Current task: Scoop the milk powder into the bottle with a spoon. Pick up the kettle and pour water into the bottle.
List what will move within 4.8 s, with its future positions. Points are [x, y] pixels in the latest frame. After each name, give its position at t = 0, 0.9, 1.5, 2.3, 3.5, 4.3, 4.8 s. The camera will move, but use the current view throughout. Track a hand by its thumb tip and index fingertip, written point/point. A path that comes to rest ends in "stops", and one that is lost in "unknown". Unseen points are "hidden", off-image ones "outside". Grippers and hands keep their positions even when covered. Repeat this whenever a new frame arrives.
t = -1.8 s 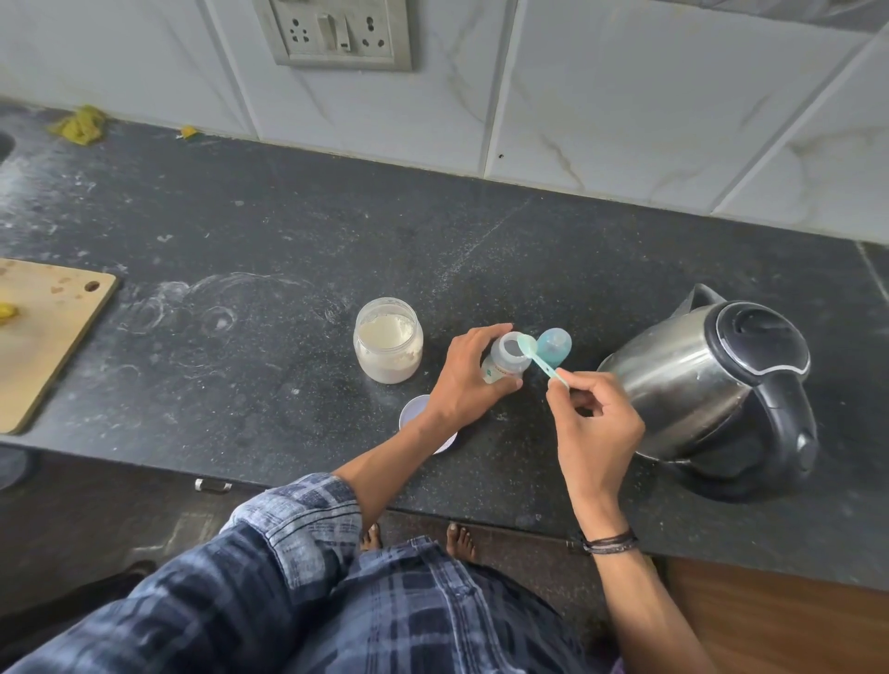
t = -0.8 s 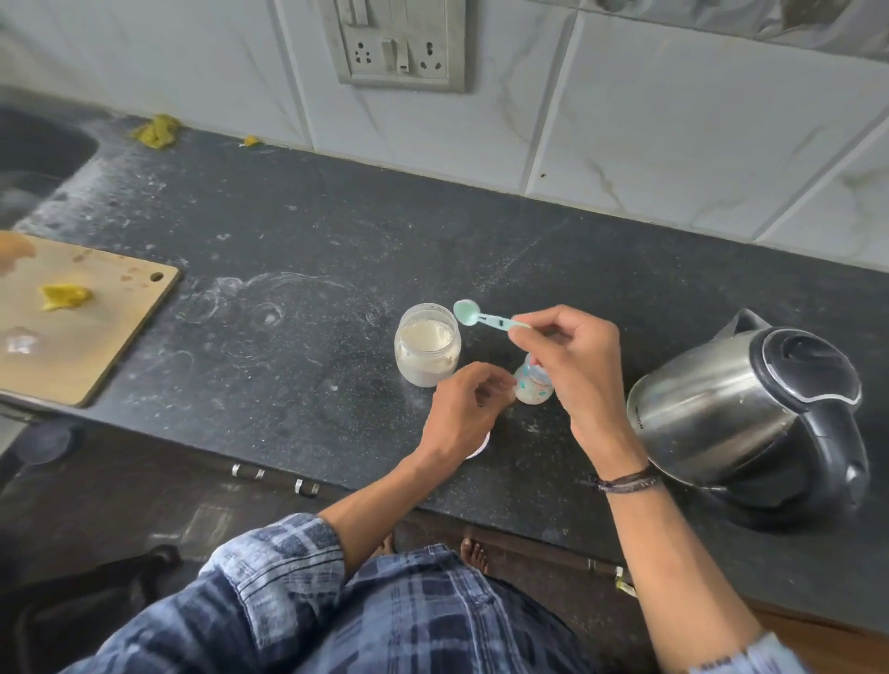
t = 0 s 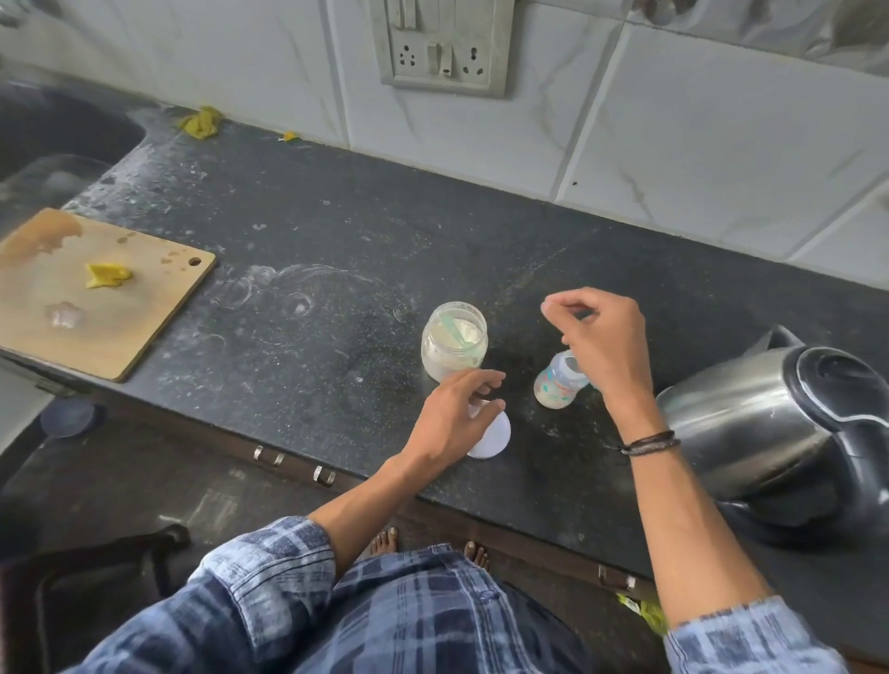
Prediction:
small clear baby bottle: [560, 381] [575, 378] [575, 378] [589, 378] [580, 374] [580, 380] [580, 382]
steel electric kettle: [778, 428] [778, 428] [778, 428] [803, 437] [746, 424] stops
left hand: [498, 401]/[501, 377] [590, 384]/[586, 355] [551, 405]/[564, 348] [594, 401]/[588, 356] [587, 401]/[579, 356] [587, 408]/[580, 361] [586, 408]/[578, 362]
right hand: [548, 305]/[543, 306] [726, 406]/[725, 402] [865, 439]/outside [866, 447]/outside [763, 393]/[785, 364] [745, 371]/[764, 346] [742, 371]/[762, 346]

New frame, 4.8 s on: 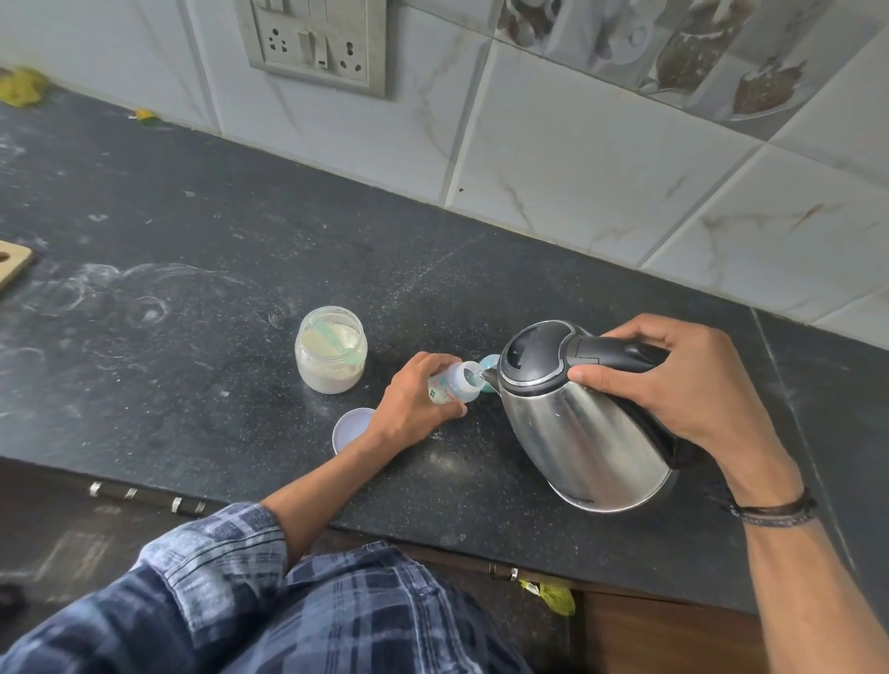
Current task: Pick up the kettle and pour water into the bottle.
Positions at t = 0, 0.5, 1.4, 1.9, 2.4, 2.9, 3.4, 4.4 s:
steel electric kettle: [581, 414] [588, 412] [596, 413] [598, 410] stops
right hand: [575, 369]/[596, 345] [583, 362]/[604, 334] [595, 362]/[612, 331] [591, 359]/[612, 325] [591, 360]/[611, 325] [592, 356]/[610, 319] [593, 354]/[611, 318] [586, 360]/[606, 320]

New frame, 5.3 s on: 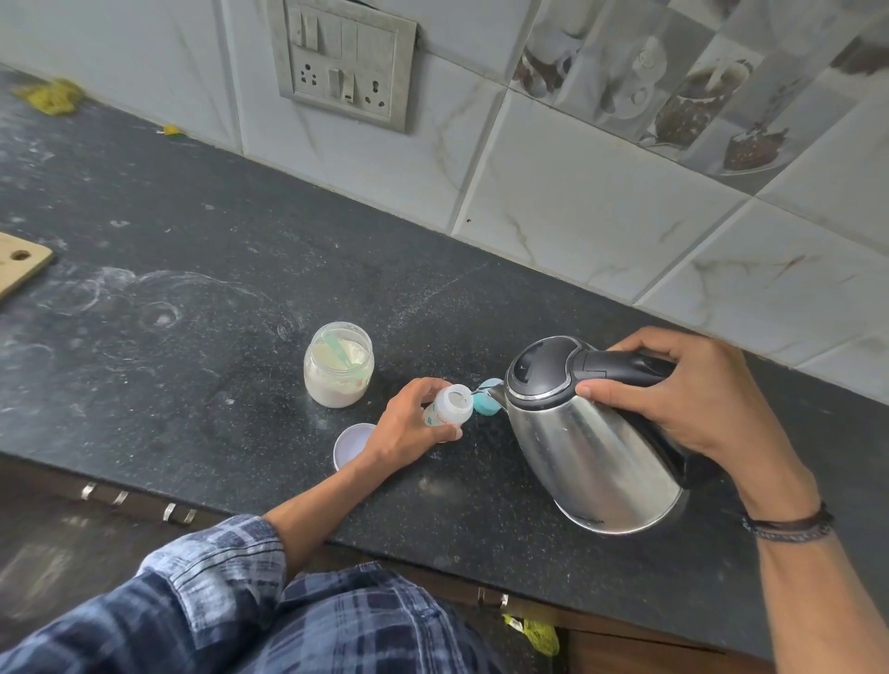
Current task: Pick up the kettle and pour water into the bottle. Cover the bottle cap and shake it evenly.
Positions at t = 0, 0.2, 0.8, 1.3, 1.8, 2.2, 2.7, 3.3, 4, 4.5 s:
steel electric kettle: [592, 434] [580, 437] [576, 427] [612, 418] [603, 421] [618, 438] stops
left hand: [460, 434]/[448, 392] [459, 433]/[448, 391] [425, 430]/[438, 378] [415, 405]/[429, 391] [399, 395]/[423, 388] [400, 412]/[425, 390] [389, 411]/[410, 393] [389, 412]/[409, 398] [400, 448]/[410, 430] [432, 445]/[432, 400]
right hand: [590, 383]/[603, 352] [579, 387]/[596, 359] [614, 385]/[635, 369] [669, 399]/[690, 405] [643, 429]/[669, 439] [648, 445]/[695, 457] [493, 438]/[504, 416] [485, 427]/[492, 405] [460, 453]/[467, 431] [494, 411]/[494, 374]

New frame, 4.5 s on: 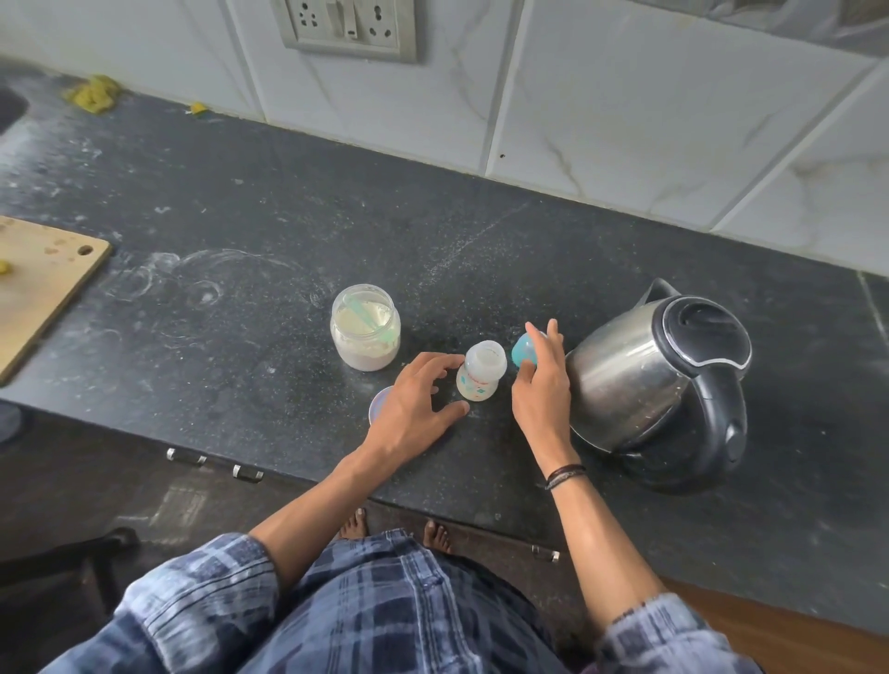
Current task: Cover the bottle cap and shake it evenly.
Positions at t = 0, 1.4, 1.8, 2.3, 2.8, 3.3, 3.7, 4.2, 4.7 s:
teal bottle cap with clear dome: [526, 350] [526, 350] [526, 350] [526, 350] [525, 355] [532, 368] [520, 363] [504, 355] [493, 350]
left hand: [464, 405]/[462, 359] [481, 394]/[475, 350] [480, 395]/[475, 351] [487, 392]/[480, 350] stops
right hand: [534, 366]/[532, 326] [705, 467]/[734, 460] [704, 481]/[746, 478] [543, 387]/[541, 361] [528, 371]/[522, 338] [533, 369]/[541, 336] [521, 366]/[530, 330] [509, 364]/[515, 326] [495, 356]/[500, 318]

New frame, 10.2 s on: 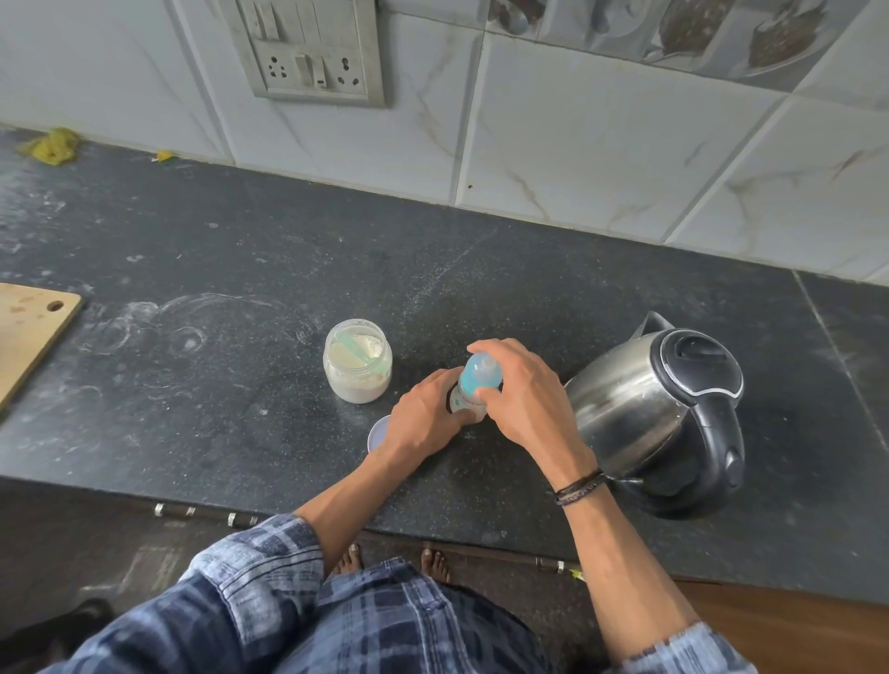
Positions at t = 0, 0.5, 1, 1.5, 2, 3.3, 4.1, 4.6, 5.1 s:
right hand: [482, 390]/[474, 345] [470, 390]/[465, 341] [465, 384]/[483, 336] [463, 395]/[469, 340] [474, 395]/[475, 349] [466, 400]/[484, 359] [457, 395]/[481, 364] stops

